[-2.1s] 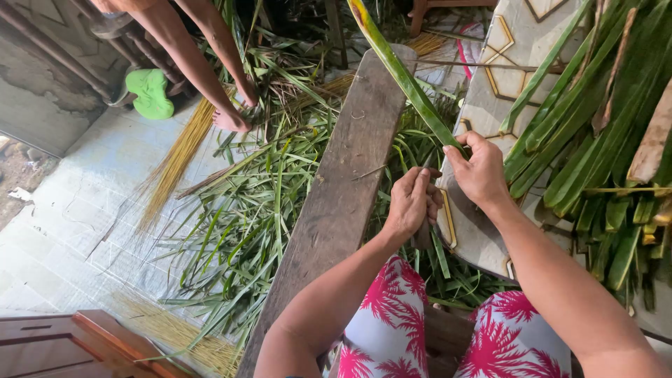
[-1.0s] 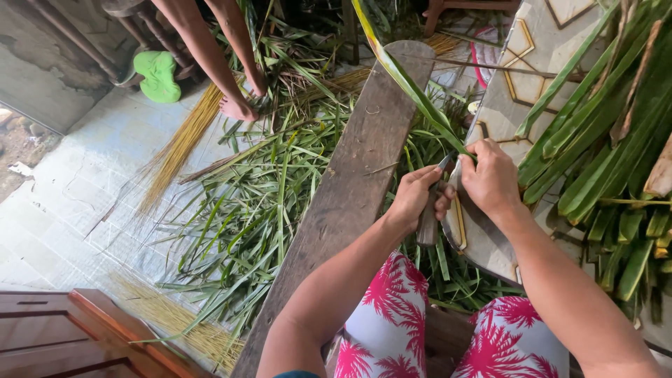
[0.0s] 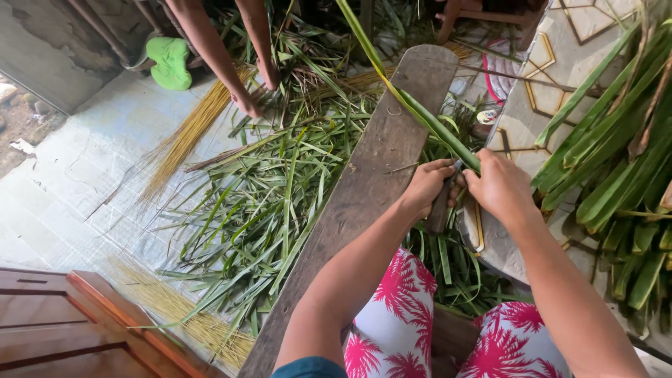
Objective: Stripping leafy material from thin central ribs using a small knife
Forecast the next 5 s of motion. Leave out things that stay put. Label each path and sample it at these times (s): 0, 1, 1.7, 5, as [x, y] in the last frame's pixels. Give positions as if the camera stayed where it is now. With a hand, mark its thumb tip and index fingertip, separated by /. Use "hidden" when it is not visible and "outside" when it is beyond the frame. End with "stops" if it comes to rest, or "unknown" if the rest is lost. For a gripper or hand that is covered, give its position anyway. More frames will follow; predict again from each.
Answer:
small wooden-handled knife: [444, 195] [436, 194] [438, 192] [356, 148]
palm leaflet with thin central rib: [407, 102] [421, 124] [451, 167] hidden
left hand: [453, 168]/[459, 163] [453, 172]/[457, 170] [452, 173]/[455, 172] [363, 121]/[364, 122]
right hand: [466, 173]/[475, 164] [493, 213]/[499, 211] [569, 305]/[578, 307] outside

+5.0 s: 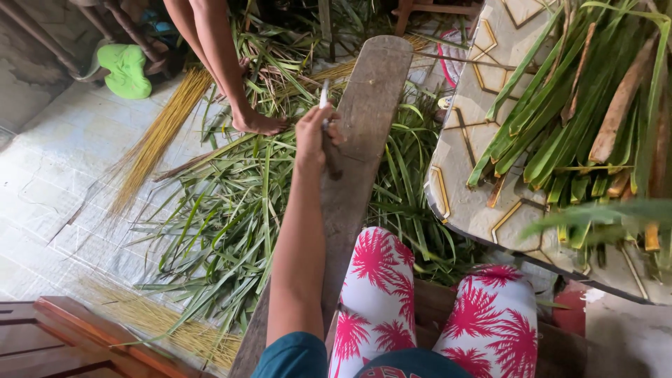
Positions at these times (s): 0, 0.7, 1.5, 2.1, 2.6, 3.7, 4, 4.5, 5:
small wooden-handled knife: [328, 134] [439, 157] [396, 153] [398, 170] [380, 160] [371, 168] stops
palm leaflet with thin central rib: hidden [440, 98] [580, 86] [442, 178] [418, 183] [398, 182] stops
left hand: [332, 108]/[333, 109] [441, 168]/[446, 145] [418, 153]/[388, 115] [415, 138]/[409, 153] [391, 135]/[393, 142] [382, 142]/[382, 148] stops
right hand: [626, 220]/[627, 200] [450, 147]/[451, 155] [554, 139]/[546, 142] [484, 252]/[477, 256] [529, 325]/[522, 318] [440, 230]/[435, 222] stops

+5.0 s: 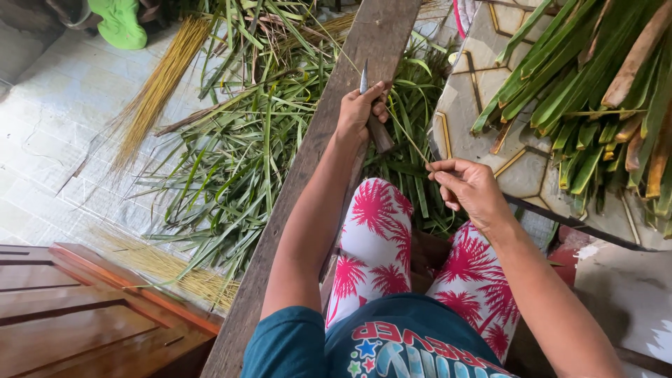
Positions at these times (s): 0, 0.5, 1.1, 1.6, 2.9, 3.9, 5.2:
small wooden-handled knife: [372, 111] [371, 112] [371, 108] [375, 110] [378, 115] [384, 125] [397, 129]
palm leaflet with thin central rib: [400, 127] [409, 130] [432, 129] [419, 137] [397, 95] [401, 91] [404, 82]
left hand: [383, 82]/[384, 88] [381, 76]/[386, 83] [383, 72]/[393, 76] [393, 78]/[393, 84] [400, 86]/[399, 90] [397, 100]/[404, 95] [410, 108]/[413, 105]
right hand: [436, 174]/[431, 165] [442, 170]/[437, 163] [446, 163]/[432, 159] [444, 170]/[438, 172] [403, 106]/[403, 103] [408, 103]/[407, 101] [420, 105]/[421, 107]

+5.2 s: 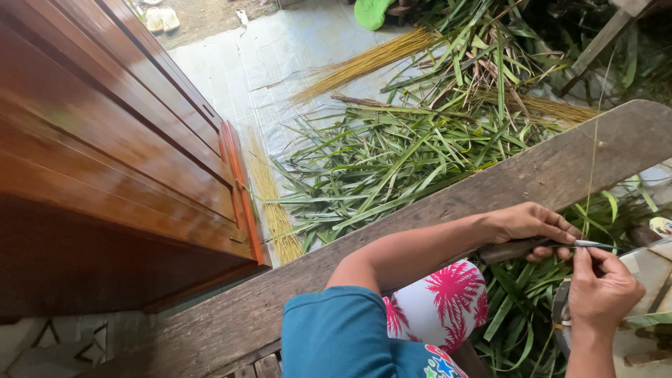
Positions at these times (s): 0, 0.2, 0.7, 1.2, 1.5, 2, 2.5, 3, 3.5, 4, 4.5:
small wooden-handled knife: [541, 247] [540, 244] [530, 227] [519, 195] [501, 173] [480, 130] [480, 165] [529, 240] [526, 231] [517, 178] [498, 126]
palm leaflet with thin central rib: [587, 215] [590, 213] [573, 225] [558, 231] [551, 228] [547, 233] [567, 228] [566, 235] [565, 234] [564, 227] [569, 228]
left hand: [572, 241]/[578, 241] [571, 237]/[580, 236] [567, 219]/[573, 218] [549, 183]/[553, 180] [530, 156]/[535, 153] [514, 108]/[521, 107] [520, 147]/[526, 145] [560, 230]/[563, 227] [559, 221]/[563, 218] [550, 161]/[553, 159] [530, 105]/[534, 108]
right hand: [584, 246]/[585, 248] [583, 244]/[582, 245] [575, 242]/[573, 238] [559, 243]/[557, 239] [556, 244]/[554, 240] [552, 246]/[548, 245] [565, 238]/[567, 235] [568, 239]/[571, 234] [566, 238]/[570, 235] [564, 239]/[569, 236] [570, 237]/[569, 239]

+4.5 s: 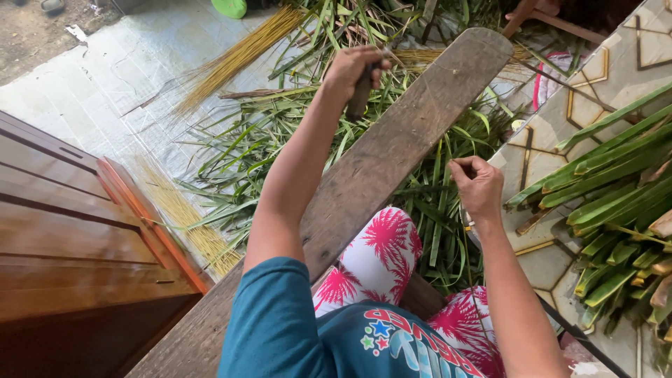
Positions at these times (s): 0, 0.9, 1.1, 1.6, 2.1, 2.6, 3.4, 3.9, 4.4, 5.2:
small wooden-handled knife: [365, 84] [401, 131] [389, 109] [388, 116] [423, 172] [416, 141] [349, 72] [321, 93] [410, 159] [393, 95]
left hand: [383, 57]/[388, 59] [420, 110]/[423, 105] [408, 87]/[411, 86] [414, 96]/[415, 103] [445, 157]/[447, 158] [433, 123]/[436, 126] [363, 61]/[369, 65] [340, 93]/[342, 95] [442, 148]/[433, 155] [416, 70]/[412, 78]

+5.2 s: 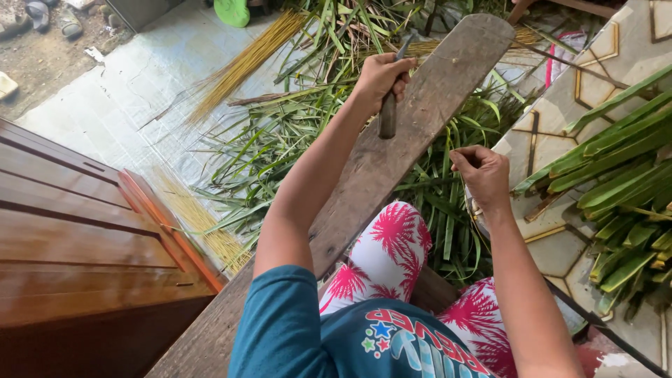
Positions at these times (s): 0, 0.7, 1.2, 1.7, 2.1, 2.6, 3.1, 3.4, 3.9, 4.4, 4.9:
small wooden-handled knife: [392, 89] [425, 172] [420, 169] [413, 154] [402, 125] [378, 78] [428, 165] [428, 167] [415, 144] [392, 99] [397, 131]
left hand: [412, 62]/[409, 71] [444, 154]/[451, 145] [440, 151]/[449, 144] [433, 131]/[441, 124] [420, 101]/[428, 93] [388, 49]/[396, 40] [445, 145]/[451, 138] [447, 148]/[453, 142] [432, 122]/[438, 116] [410, 71]/[415, 71] [421, 108]/[426, 99]

